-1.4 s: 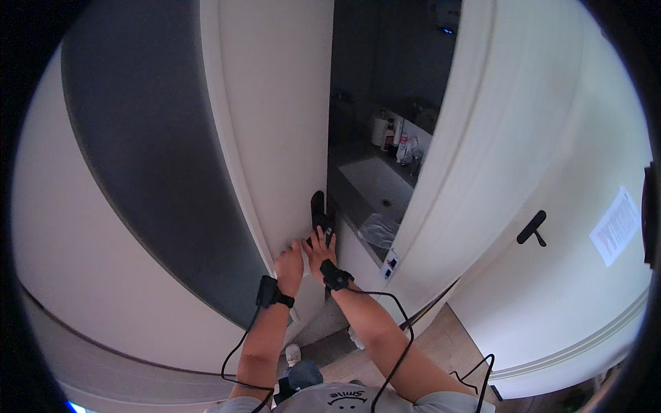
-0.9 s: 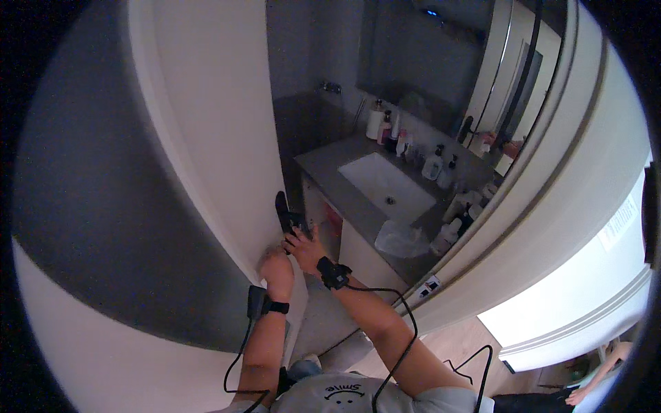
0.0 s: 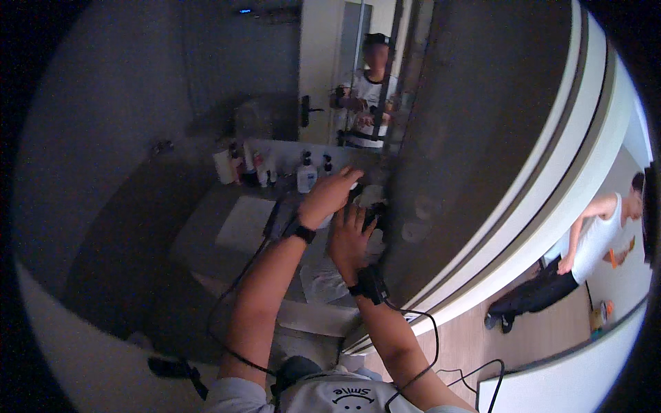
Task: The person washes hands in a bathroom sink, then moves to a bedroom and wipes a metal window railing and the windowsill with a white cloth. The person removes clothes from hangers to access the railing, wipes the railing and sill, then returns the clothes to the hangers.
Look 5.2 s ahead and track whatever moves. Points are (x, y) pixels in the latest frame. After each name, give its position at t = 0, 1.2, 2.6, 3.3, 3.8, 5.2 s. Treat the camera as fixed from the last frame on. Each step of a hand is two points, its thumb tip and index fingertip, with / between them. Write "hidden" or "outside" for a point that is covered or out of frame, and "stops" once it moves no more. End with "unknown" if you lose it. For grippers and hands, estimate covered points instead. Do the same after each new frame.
white cloth: (354, 187) (299, 223) (306, 216) (292, 232) (300, 227) (296, 222)
chrome faucet lever: (284, 178) (284, 178) (311, 176) stops
left hand: (344, 188)/(358, 170) (308, 202)/(309, 202) (300, 214)/(304, 210) (295, 221)/(298, 224) (301, 213)/(305, 220) (296, 216)/(300, 217)
right hand: (340, 231)/(345, 209) (303, 233)/(320, 199) (314, 167)/(312, 158) (292, 209)/(296, 217) (304, 211)/(307, 216) (300, 220)/(300, 219)

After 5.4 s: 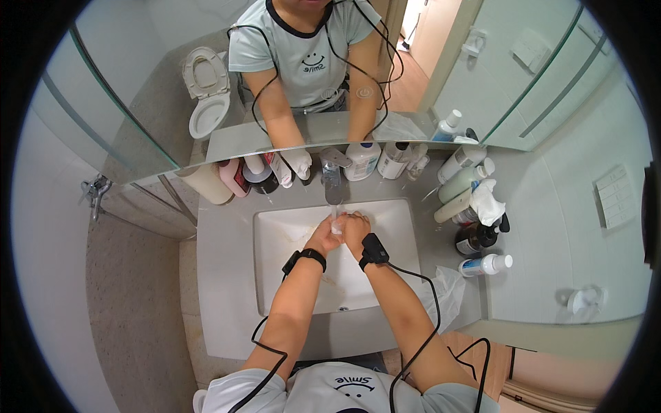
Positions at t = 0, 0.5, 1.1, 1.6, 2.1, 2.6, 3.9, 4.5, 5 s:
white cloth: (337, 226) (336, 225) (338, 243) (340, 244) (343, 245) (386, 268) (457, 399) (489, 406) outside
left hand: (335, 215)/(342, 214) (337, 211)/(340, 211) (335, 226)/(339, 238) (338, 236)/(337, 243) (344, 227)/(349, 233) (388, 275)/(396, 269) (466, 399)/(467, 397) (496, 409)/(497, 405) outside/(536, 411)
right hand: (342, 227)/(339, 225) (345, 185)/(348, 171) (344, 229)/(336, 237) (342, 234)/(331, 237) (345, 251)/(355, 239) (386, 281)/(389, 273) (459, 405)/(454, 407) (489, 412)/outside outside

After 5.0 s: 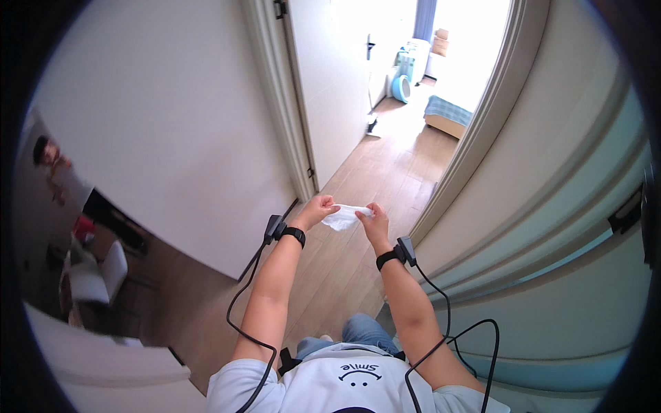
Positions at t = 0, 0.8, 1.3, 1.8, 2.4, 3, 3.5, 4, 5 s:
white cloth: (343, 217) (382, 121) (412, 94) (413, 71) (433, 50) (444, 46) (452, 45) (461, 53) (490, 69)
left hand: (341, 208)/(328, 210) (382, 114)/(385, 120) (410, 84)/(413, 84) (407, 69)/(412, 70) (432, 47)/(432, 48) (445, 41)/(446, 42) (448, 44)/(447, 44) (462, 48)/(463, 51) (488, 69)/(489, 69)
right hand: (357, 210)/(367, 209) (389, 114)/(395, 114) (415, 94)/(417, 97) (416, 67)/(415, 65) (438, 48)/(435, 49) (447, 45)/(446, 46) (448, 40)/(449, 40) (462, 52)/(460, 52) (492, 67)/(489, 66)

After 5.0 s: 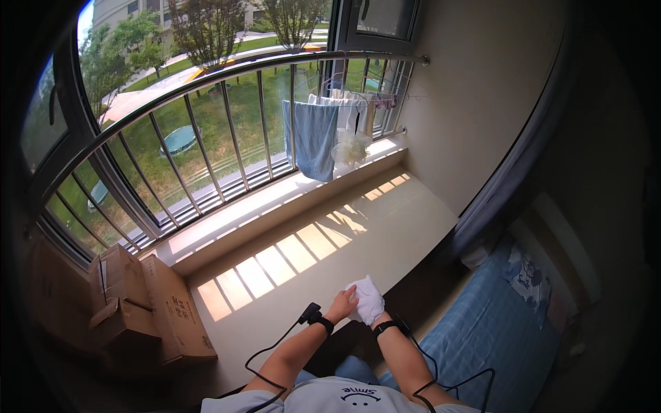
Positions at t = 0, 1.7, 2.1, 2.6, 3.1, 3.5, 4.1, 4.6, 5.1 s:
white cloth: (367, 299) (440, 72) (421, 63) (389, 62) (408, 60) (412, 60) (406, 61) (388, 64) (409, 64)
left hand: (356, 299)/(353, 285) (398, 80)/(397, 75) (385, 70)/(382, 59) (370, 63)/(363, 59) (375, 62)/(366, 59) (375, 63)/(367, 59) (378, 65)/(368, 59) (376, 67)/(367, 59) (382, 66)/(375, 60)
right hand: (368, 281)/(350, 283) (444, 70)/(438, 64) (415, 62)/(415, 53) (379, 60)/(377, 59) (400, 58)/(401, 62) (405, 58)/(407, 61) (399, 60)/(401, 61) (382, 63)/(383, 60) (408, 61)/(410, 63)

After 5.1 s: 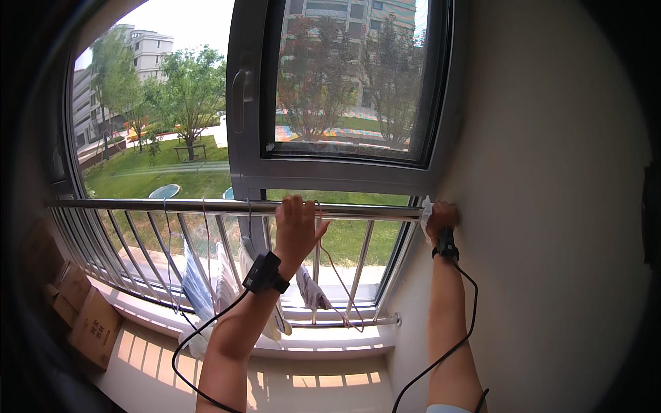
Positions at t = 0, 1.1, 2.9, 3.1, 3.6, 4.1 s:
white cloth: (429, 215) (379, 218) (397, 239) (373, 307) (387, 274) (377, 294)
pink hanger with gray garment: (314, 286) (290, 281) (289, 288) stops
left hand: (326, 223)/(308, 210) (288, 232)/(287, 241) (355, 347)/(351, 346) (349, 354)/(345, 355) (360, 358)/(357, 349) (364, 367)/(364, 358)
right hand: (429, 208)/(431, 212) (360, 213)/(368, 205) (401, 231)/(407, 230) (376, 294)/(383, 292) (392, 264)/(393, 260) (381, 281)/(388, 278)

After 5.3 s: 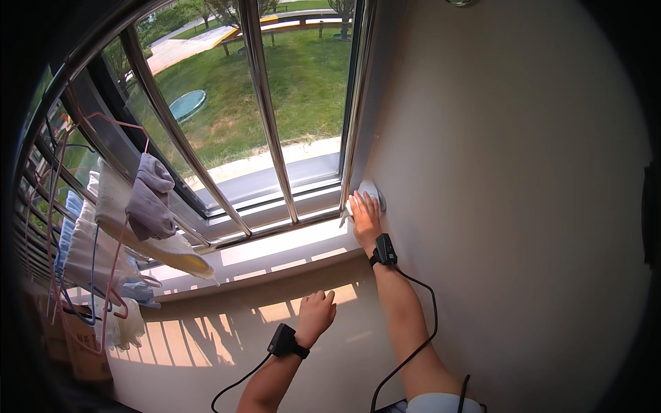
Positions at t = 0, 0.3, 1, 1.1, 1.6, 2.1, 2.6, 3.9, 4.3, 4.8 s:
white cloth: (362, 198) (364, 200) (322, 211) (322, 211) (325, 216) (307, 229) (283, 222) (260, 112) (288, 215) (229, 45)
left hand: (335, 305)/(331, 298) (333, 306)/(330, 300) (312, 296)/(305, 277) (312, 300)/(306, 282) (298, 305)/(293, 290) (291, 312)/(285, 298) (275, 312)/(272, 301) (305, 306)/(301, 292) (291, 326)/(288, 315) (284, 308)/(280, 292)
right hand: (355, 213)/(350, 196) (356, 211)/(353, 193) (312, 224)/(312, 204) (309, 225)/(307, 209) (305, 227)/(305, 212) (305, 234)/(308, 221) (277, 232)/(271, 218) (265, 86)/(279, 83) (293, 205)/(299, 198) (197, 72)/(214, 51)

